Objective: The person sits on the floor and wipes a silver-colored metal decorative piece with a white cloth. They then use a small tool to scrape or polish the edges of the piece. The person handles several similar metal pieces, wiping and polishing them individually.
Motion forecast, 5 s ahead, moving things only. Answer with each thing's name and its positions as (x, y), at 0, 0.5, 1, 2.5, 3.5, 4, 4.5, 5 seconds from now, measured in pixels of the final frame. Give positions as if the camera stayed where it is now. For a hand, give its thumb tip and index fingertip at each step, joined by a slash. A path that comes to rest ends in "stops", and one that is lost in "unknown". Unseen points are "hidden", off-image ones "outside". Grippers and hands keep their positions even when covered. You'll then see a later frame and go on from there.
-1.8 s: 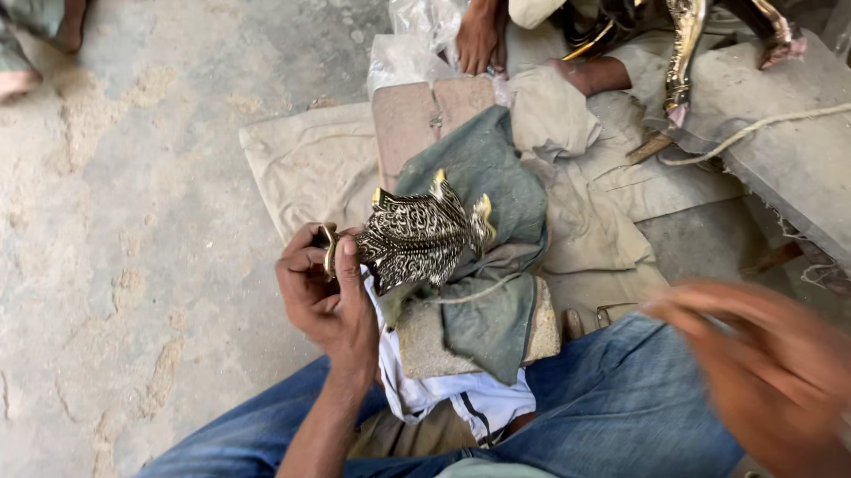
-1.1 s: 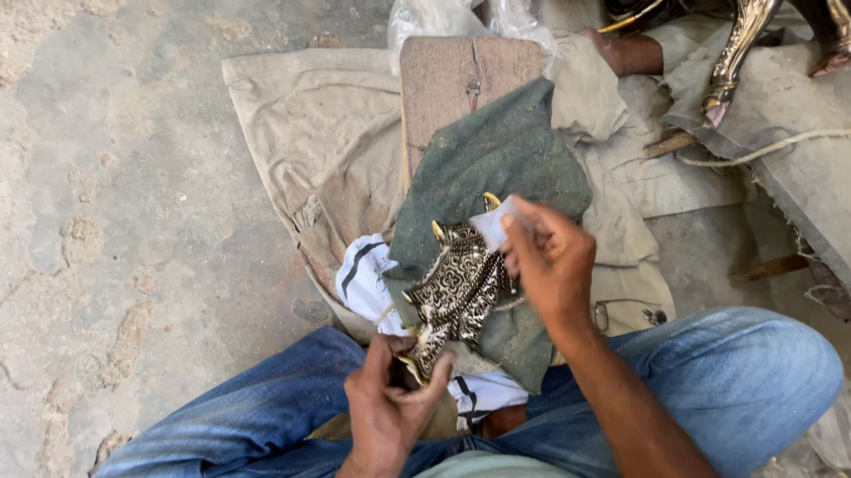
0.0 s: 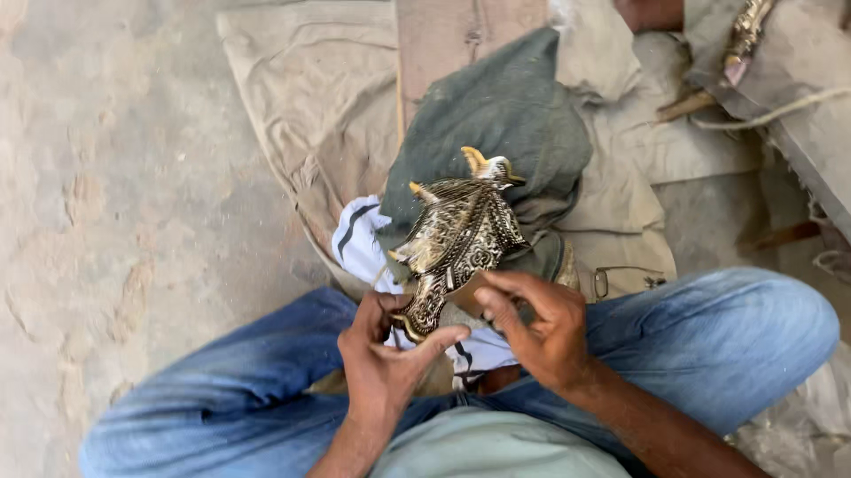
engraved black and gold metal vase: (456, 239) (493, 294) (500, 306) (490, 310) (773, 203) (721, 214) (621, 223) (631, 219)
small piece of sandpaper: (469, 295) (529, 285) (501, 315) (538, 255) hidden hidden hidden hidden
left hand: (462, 337)/(414, 311) (484, 395)/(488, 362) (499, 383)/(506, 386) (456, 404)/(493, 407) (693, 240)/(738, 180) (647, 223)/(690, 201) (575, 212)/(603, 207) (593, 239)/(615, 205)
right hand: (490, 293)/(492, 271) (572, 288)/(567, 254) (507, 321)/(485, 298) (531, 275)/(520, 268) (612, 365)/(609, 363) (664, 373)/(676, 361) (753, 397)/(750, 387) (752, 409)/(754, 400)

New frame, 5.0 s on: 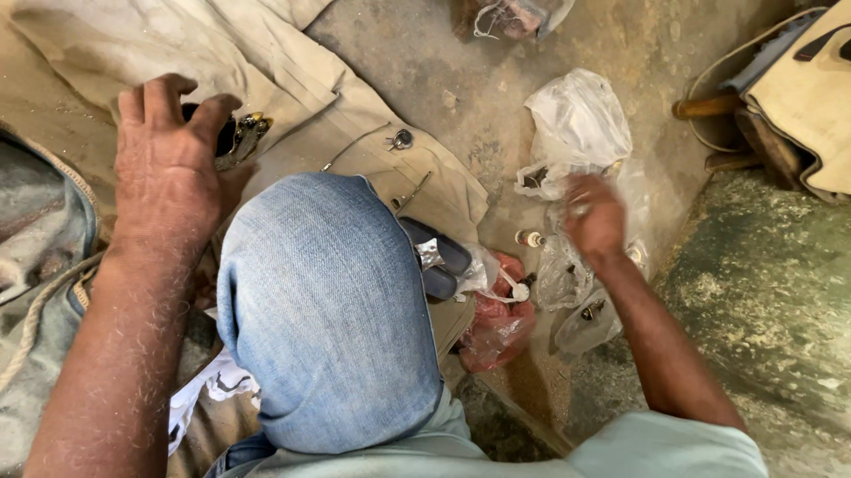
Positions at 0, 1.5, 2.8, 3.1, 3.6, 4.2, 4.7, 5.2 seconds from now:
engraved black and gold metal vase: (237, 135) (240, 129) (175, 168) (175, 168) (175, 168) (99, 216) (40, 112) outside
small piece of sandpaper: hidden hidden (487, 219) (396, 156) hidden hidden hidden hidden
translucent white plastic bag: (481, 271) (491, 264) (468, 198) (350, 83) outside outside outside outside
left hand: (250, 170)/(231, 102) (257, 143)/(219, 95) (300, 130)/(291, 89) (347, 154)/(333, 95) (23, 226)/outside outside (6, 430)/outside outside
right hand: (564, 200)/(565, 187) (518, 278)/(508, 249) (470, 240)/(495, 187) (387, 194)/(412, 101) (457, 205)/(472, 163) (215, 189)/(134, 105) (181, 9)/outside outside

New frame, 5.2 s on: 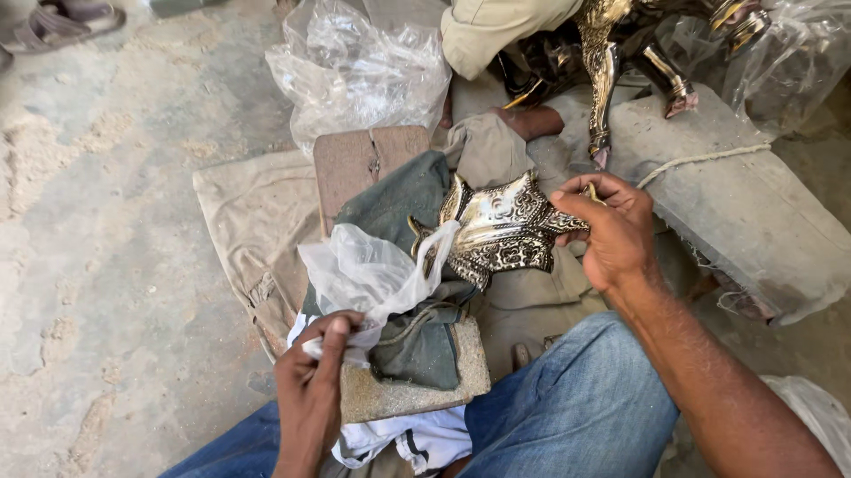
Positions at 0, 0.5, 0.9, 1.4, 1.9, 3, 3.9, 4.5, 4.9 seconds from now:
engraved black and gold metal vase: (500, 228) (490, 228) (488, 232) (469, 247) (475, 247) (510, 219) (471, 248) (512, 213) (530, 210)
translucent white plastic bag: (366, 276) (377, 295) (375, 283) (318, 248) (353, 214) (348, 203) (382, 174) (480, 173) (508, 194)
left hand: (339, 326)/(360, 326) (405, 384)/(396, 329) (407, 324)/(399, 302) (331, 285)/(305, 257) (351, 254)/(334, 196) (403, 242)/(390, 200) (424, 179)/(405, 169) (460, 258)/(463, 233) (549, 271)/(540, 243)
right hand: (562, 195)/(563, 190) (548, 196)/(555, 188) (539, 200)/(548, 196) (517, 249)/(524, 213) (541, 237)/(546, 202) (565, 220)/(581, 193) (515, 254)/(527, 219) (560, 209)/(573, 187) (567, 214)/(586, 195)

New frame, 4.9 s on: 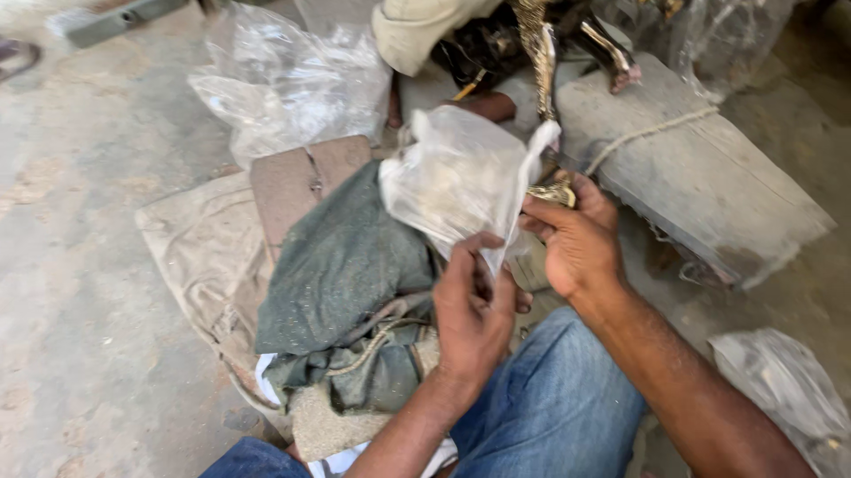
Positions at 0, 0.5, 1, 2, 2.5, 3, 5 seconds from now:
engraved black and gold metal vase: (485, 197) (551, 246) (528, 261) (596, 316) (799, 443) (787, 472) (787, 472)
translucent white plastic bag: (459, 182) (512, 197) (524, 202) (612, 239) (793, 406) (801, 467) (801, 467)
left hand: (506, 264)/(494, 235) (572, 279)/(523, 193) (503, 279)/(531, 225) (620, 353)/(671, 358) (495, 358)/(518, 325) (457, 362)/(477, 325) (396, 327)/(398, 278)
right hand: (526, 197)/(546, 173) (546, 270)/(584, 248) (516, 265)/(552, 228) (649, 332)/(627, 314) (799, 427)/(844, 440) outside (821, 282)/outside

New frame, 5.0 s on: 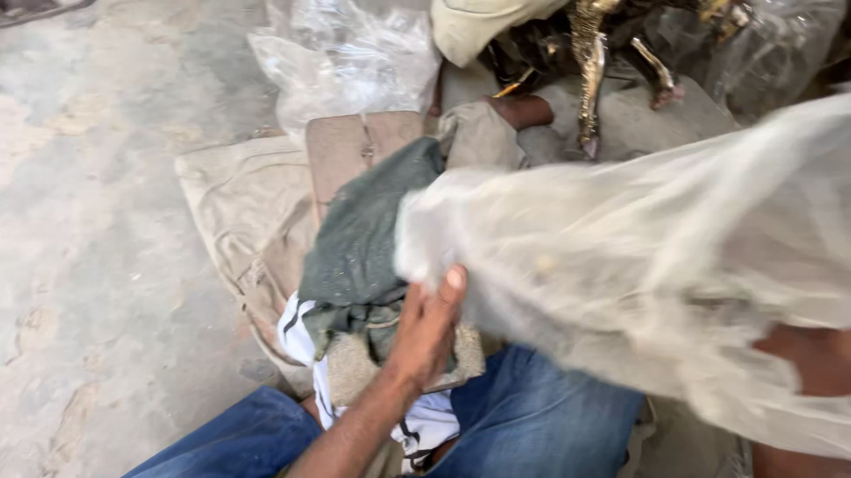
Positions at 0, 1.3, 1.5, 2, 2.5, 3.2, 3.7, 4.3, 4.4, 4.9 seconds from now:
smooth glossy dark metal vase: (532, 272) (362, 476) (311, 458) (327, 477) outside (380, 288) (363, 266) (381, 256) (382, 264) (382, 264)
crumpled whitish plastic bag: (625, 266) outside outside outside (380, 413) (610, 265) (657, 292) (670, 319) (673, 315) (640, 333)
left hand: (454, 270)/(447, 239) (310, 421)/(301, 394) (252, 444)/(226, 448) (293, 468)/(259, 458) (260, 452)/(233, 450) (311, 210)/(263, 199) (350, 210)/(336, 217) (339, 257)/(320, 251) (334, 273)/(314, 264) (388, 315)/(364, 304)
right hand: (788, 259)/(837, 214) outside/(414, 441) outside/(406, 427) (408, 476)/(397, 421) (442, 453)/(420, 415) (652, 357)/(660, 339) (642, 365)/(656, 329) (615, 375)/(647, 363) (626, 368)/(649, 366) (618, 367)/(648, 351)

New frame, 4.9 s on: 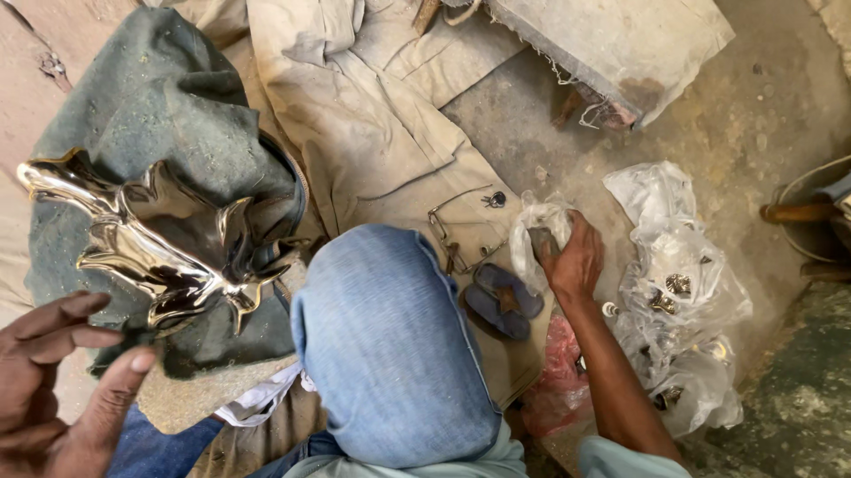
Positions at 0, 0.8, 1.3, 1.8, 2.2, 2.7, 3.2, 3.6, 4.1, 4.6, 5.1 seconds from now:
smooth glossy dark metal vase: (162, 246) (162, 246) (162, 246) (162, 246) (139, 256) (147, 279) (133, 415) (168, 430) (205, 420) (220, 404) (194, 402)
crumpled whitish plastic bag: (539, 239) (514, 265) (514, 265) (514, 265) (514, 265) (514, 265) hidden hidden hidden hidden hidden
thin engraving tool: hidden hidden hidden (473, 294) (347, 398) (379, 424) outside (268, 373) (189, 342) (162, 346) (170, 350)
left hand: (151, 351)/(109, 344) (335, 455)/(266, 364) outside outside outside outside outside outside outside outside outside
right hand: (540, 241)/(568, 218) (448, 247)/(445, 236) (549, 121)/(559, 82) (469, 202)/(477, 144) (301, 376)/(290, 376) (318, 414)/(307, 411) outside (246, 392)/(235, 377) (173, 361)/(157, 348) (148, 364)/(129, 352) (159, 364)/(136, 357)

